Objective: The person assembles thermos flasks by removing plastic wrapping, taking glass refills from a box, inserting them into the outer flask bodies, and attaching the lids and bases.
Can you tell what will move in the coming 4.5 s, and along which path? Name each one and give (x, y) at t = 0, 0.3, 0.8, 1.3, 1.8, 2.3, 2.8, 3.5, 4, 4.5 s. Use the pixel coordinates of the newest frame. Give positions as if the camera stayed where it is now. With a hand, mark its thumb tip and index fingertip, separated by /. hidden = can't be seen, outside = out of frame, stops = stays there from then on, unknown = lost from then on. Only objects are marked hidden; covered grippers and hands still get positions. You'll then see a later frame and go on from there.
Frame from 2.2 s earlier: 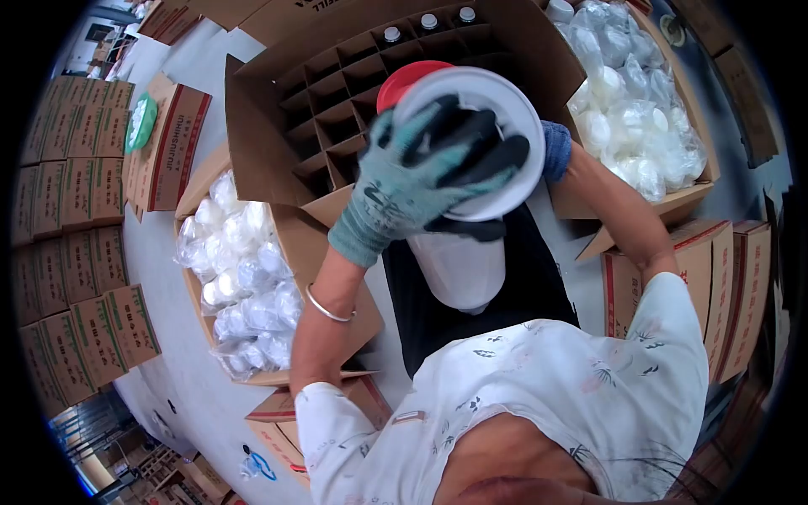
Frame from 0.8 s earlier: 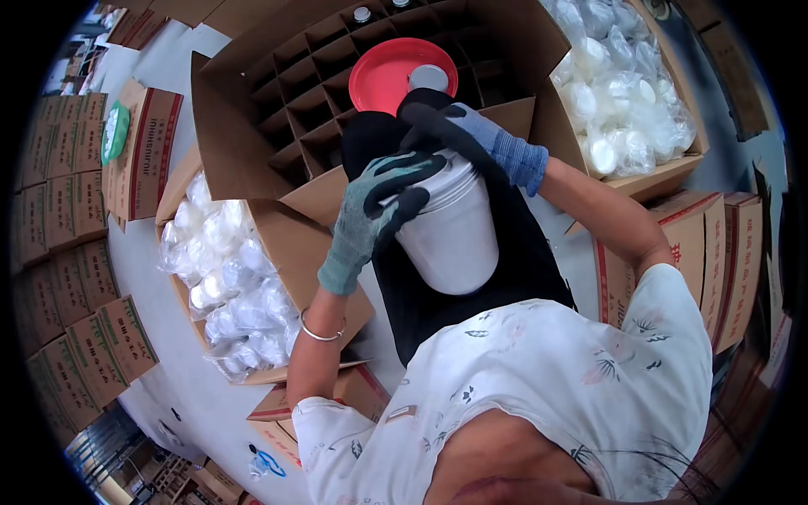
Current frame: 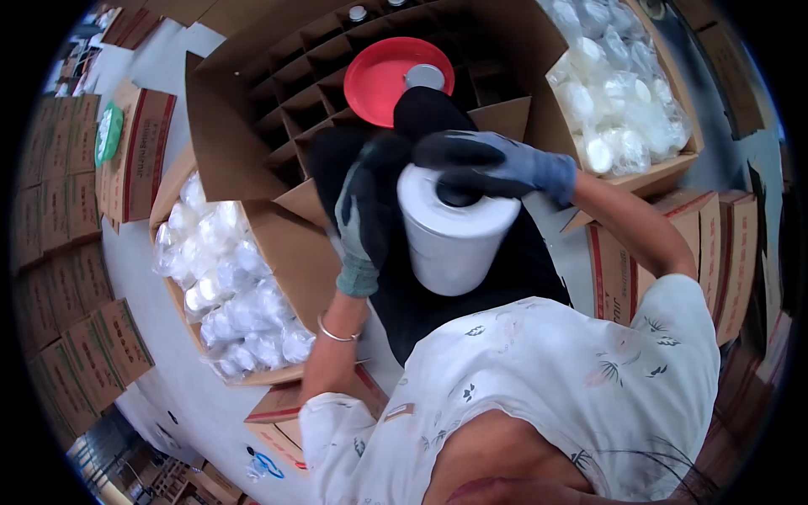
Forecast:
white thermos flask body: (454, 246) (498, 261) (464, 295) (492, 207) (493, 191) (482, 179) (325, 218) (313, 212) (333, 203) (365, 155)
white round flask base: (457, 196) (558, 251) (494, 278) (557, 188) (542, 170) (527, 155) (335, 173) (333, 177) (360, 152) (438, 117)
small metal pronged wrench: hidden hidden hidden hidden hidden hidden (412, 82) (396, 82) (361, 153) (393, 123)
left hand: (378, 184)/(379, 153) (441, 244)/(440, 231) (424, 243)/(430, 227) (454, 222)/(466, 192) (419, 189)/(426, 163) (383, 186)/(396, 150) (248, 225)/(261, 210) (252, 215)/(262, 202) (287, 187)/(300, 180) (356, 195)/(356, 181)
right hand: (459, 183)/(431, 160) (535, 197)/(512, 178) (501, 332)/(463, 290) (524, 150)/(498, 122) (523, 113)/(490, 108) (524, 118)/(492, 91) (409, 86)/(407, 79) (392, 71)/(391, 71) (388, 152)/(344, 131) (418, 105)/(406, 111)

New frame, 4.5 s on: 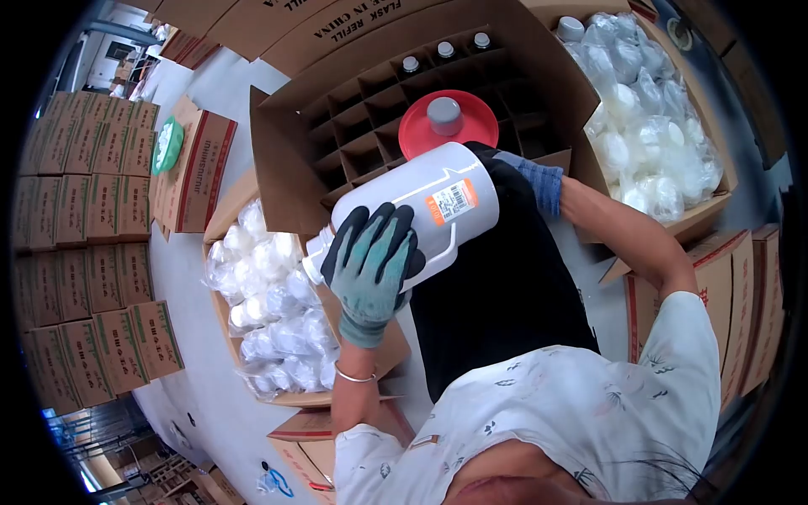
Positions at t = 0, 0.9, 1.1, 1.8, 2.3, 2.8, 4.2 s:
white thermos flask body: (417, 212) (334, 177) (337, 159) (512, 243) (527, 248) (512, 209) (475, 268)
white flask cup lid: (444, 115) (437, 116) (411, 123) (475, 168) (482, 191) (468, 185) (461, 220)
small metal pronged wrench: (442, 179) (469, 152) stops
clear plastic bag: hidden hidden hidden hidden hidden (605, 25) outside
left hand: (407, 246)/(408, 234) (342, 223)/(350, 207) (357, 202)/(349, 189) (460, 242)/(441, 193) (459, 194)/(446, 167) (462, 163)/(459, 160) (424, 55)/(409, 27)
right hand: (464, 166)/(454, 171) (434, 130)/(422, 99) (421, 144)/(401, 83) (478, 164)/(455, 153) (570, 33)/(556, 30) (594, 21)/(597, 26) outside

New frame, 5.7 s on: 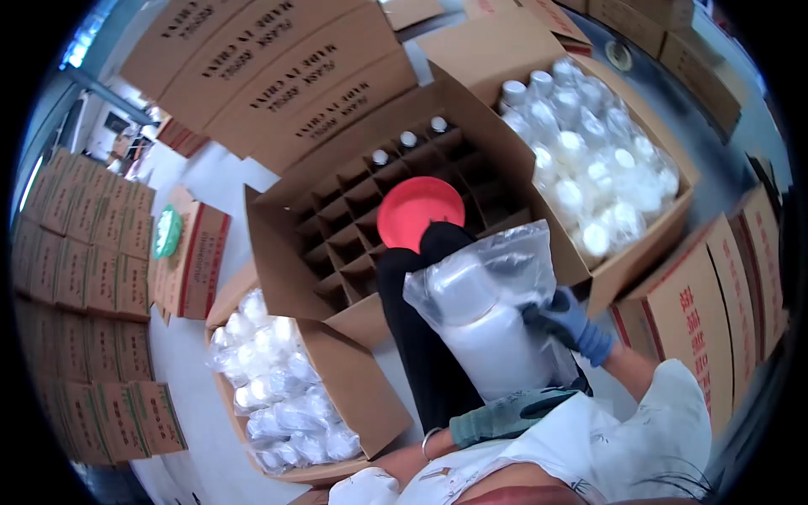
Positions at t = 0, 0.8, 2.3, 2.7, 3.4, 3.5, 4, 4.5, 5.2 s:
white thermos flask body: (495, 353) (502, 104) (528, 92) (528, 92) hidden hidden hidden hidden hidden
white flask cup lid: (462, 290) (487, 67) (526, 79) (526, 79) hidden hidden hidden hidden hidden
clear plastic bag: (486, 297) (494, 101) (485, 94) (485, 94) (485, 94) (485, 94) hidden hidden hidden
white thermos flask body: (514, 109) (514, 109) (478, 158) (463, 367) (437, 272) (464, 272) (460, 338) stops
white flask cup lid: (514, 92) (514, 92) (483, 82) (460, 276) (439, 205) stops
white round flask base: hidden hidden hidden hidden hidden (415, 203) (428, 295) (426, 297) (344, 207)
left hand: (544, 430)/(566, 408) (539, 220)/(527, 192) (478, 187)/(451, 156) (442, 312)/(443, 299) (387, 317)/(373, 303) (397, 316)/(395, 293) (374, 317)/(377, 297) (333, 345)/(342, 328) (351, 233)/(352, 220)
right hand: (531, 314)/(527, 305) (479, 102)/(486, 108) (515, 186)/(491, 131) (491, 262)/(455, 214) (443, 210)/(430, 201) (438, 202)/(425, 186) (464, 293)/(448, 275) (470, 252)/(462, 235) (366, 221)/(342, 194)

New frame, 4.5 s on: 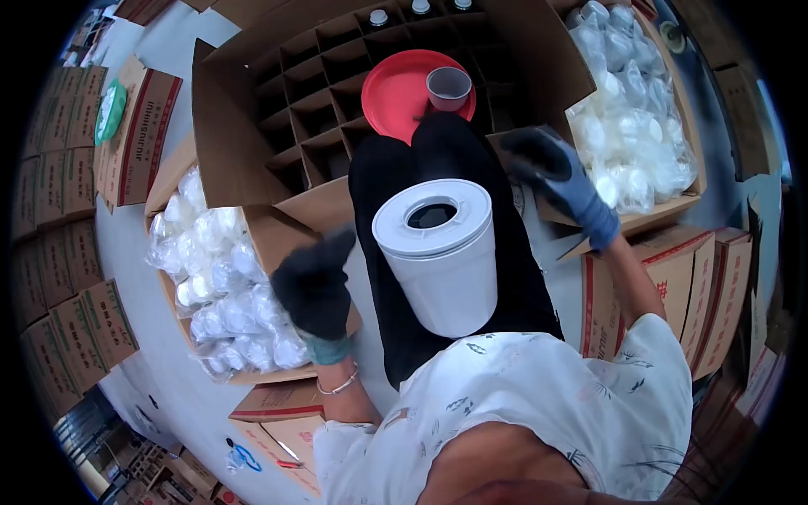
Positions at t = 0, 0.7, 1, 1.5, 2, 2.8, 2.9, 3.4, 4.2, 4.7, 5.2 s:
white thermos flask body: (442, 275) (442, 275) (442, 275) (442, 275) (442, 275) (435, 313) (417, 313) (368, 272) (436, 265) (433, 267) (467, 276)
white round flask base: (432, 217) (331, 66) (396, 90) (392, 89) (403, 104) (403, 104) (403, 104) (403, 104) (403, 104) (389, 94) (372, 96)
silver glass flask refill: (463, 5) (463, 5) (463, 5) (470, 6) (442, 15) (347, 301) (355, 292) (406, 234) (419, 247) (428, 255) (470, 260)
left hand: (297, 279)/(312, 256) (339, 107)/(340, 87) (392, 133)/(393, 88) (382, 101)/(372, 70) (397, 49)/(369, 19) (337, 310)/(342, 286) (377, 316)/(353, 288) (360, 281)/(345, 259) (434, 237)/(426, 212) (430, 218)/(414, 201) (334, 125)/(358, 89)
right hand: (508, 175)/(500, 146) (365, 91)/(338, 47) (405, 69)/(400, 81) (458, 10)/outside (513, 1)/outside (514, 343)/(513, 284) (495, 347)/(490, 276) (426, 306)/(388, 185) (479, 195)/(470, 159) (390, 110)/(371, 92) (409, 106)/(364, 92)

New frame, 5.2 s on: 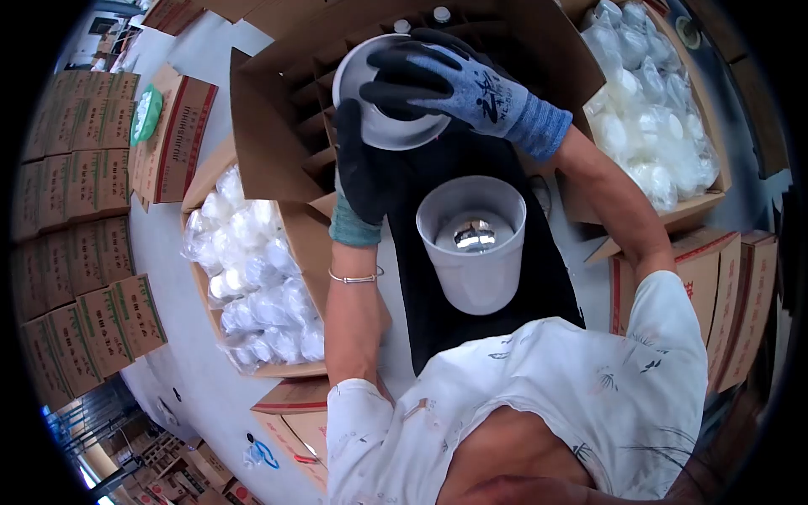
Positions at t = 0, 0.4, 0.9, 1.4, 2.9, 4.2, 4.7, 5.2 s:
small metal pronged wrench: hidden hidden hidden hidden hidden (432, 95) (415, 170) hidden
white thermos flask body: (475, 252) (475, 252) (475, 252) (496, 272) (535, 214) (355, 213) (382, 219) (405, 189)
white round flask base: (391, 92) (476, 98) (501, 230) (496, 237) (592, 205) (372, 166) (414, 180) (459, 153)
left hand: (358, 115)/(380, 87) (442, 141)/(437, 97) (480, 267)/(501, 210) (497, 300)/(503, 220) (491, 207)/(500, 178) (290, 212)/(300, 200) (326, 200)/(333, 189) (357, 239)/(361, 207)
right hand: (426, 101)/(384, 88) (512, 105)/(481, 91) (497, 191)/(476, 167) (478, 206)/(458, 195) (590, 184)/(568, 157) (437, 81)/(426, 85) (433, 170)/(409, 132) (450, 142)/(436, 136)

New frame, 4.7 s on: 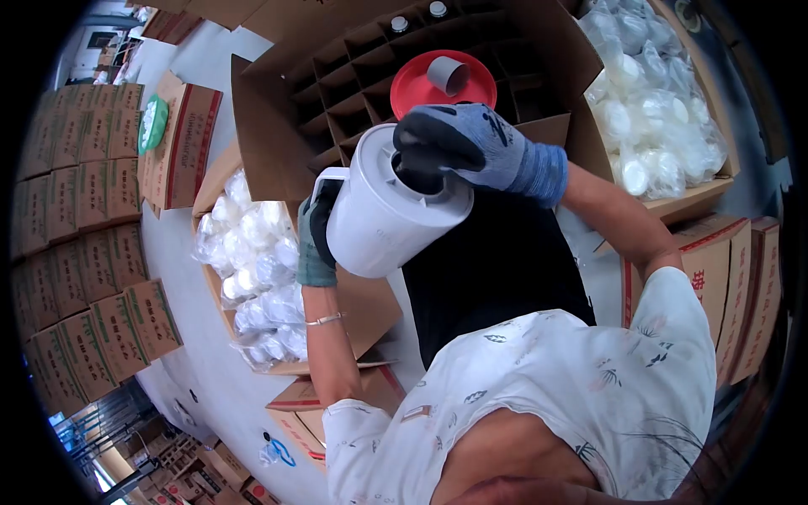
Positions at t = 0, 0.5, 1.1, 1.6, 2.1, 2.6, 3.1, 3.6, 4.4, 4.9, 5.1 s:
small metal pronged wrench: (414, 164) hidden hidden hidden hidden (458, 108) (458, 108) (458, 108) (458, 108) hidden hidden
white thermos flask body: (385, 215) (402, 183) (362, 206) (325, 119) (473, 192) (499, 253) (520, 155) (515, 180) (491, 275) stops
white flask cup lid: (447, 74) (447, 74) (449, 68) (437, 60) (468, 99) (460, 186) (481, 97) (469, 105) (474, 188) stops
white round flask base: (413, 174) (454, 145) (347, 133) hidden hidden hidden hidden hidden hidden hidden hidden
clear plastic bag: hidden hidden hidden hidden hidden hidden outside outside outside (439, 43) (436, 118)
left hand: (329, 198)/(336, 187) (355, 234)/(357, 203) (338, 243)/(342, 231) (382, 160)/(364, 142) (422, 169)/(397, 133) (411, 211)/(401, 183) (483, 96)/(466, 76) (486, 111)/(469, 88) outside (388, 89)/(403, 71) (413, 212)/(424, 197)
right hand: (428, 163)/(401, 127) (446, 135)/(432, 129) (449, 82)/(457, 59) (428, 85)/(452, 43) (490, 78)/(458, 87) outside (621, 4)/(633, 9) outside unknown

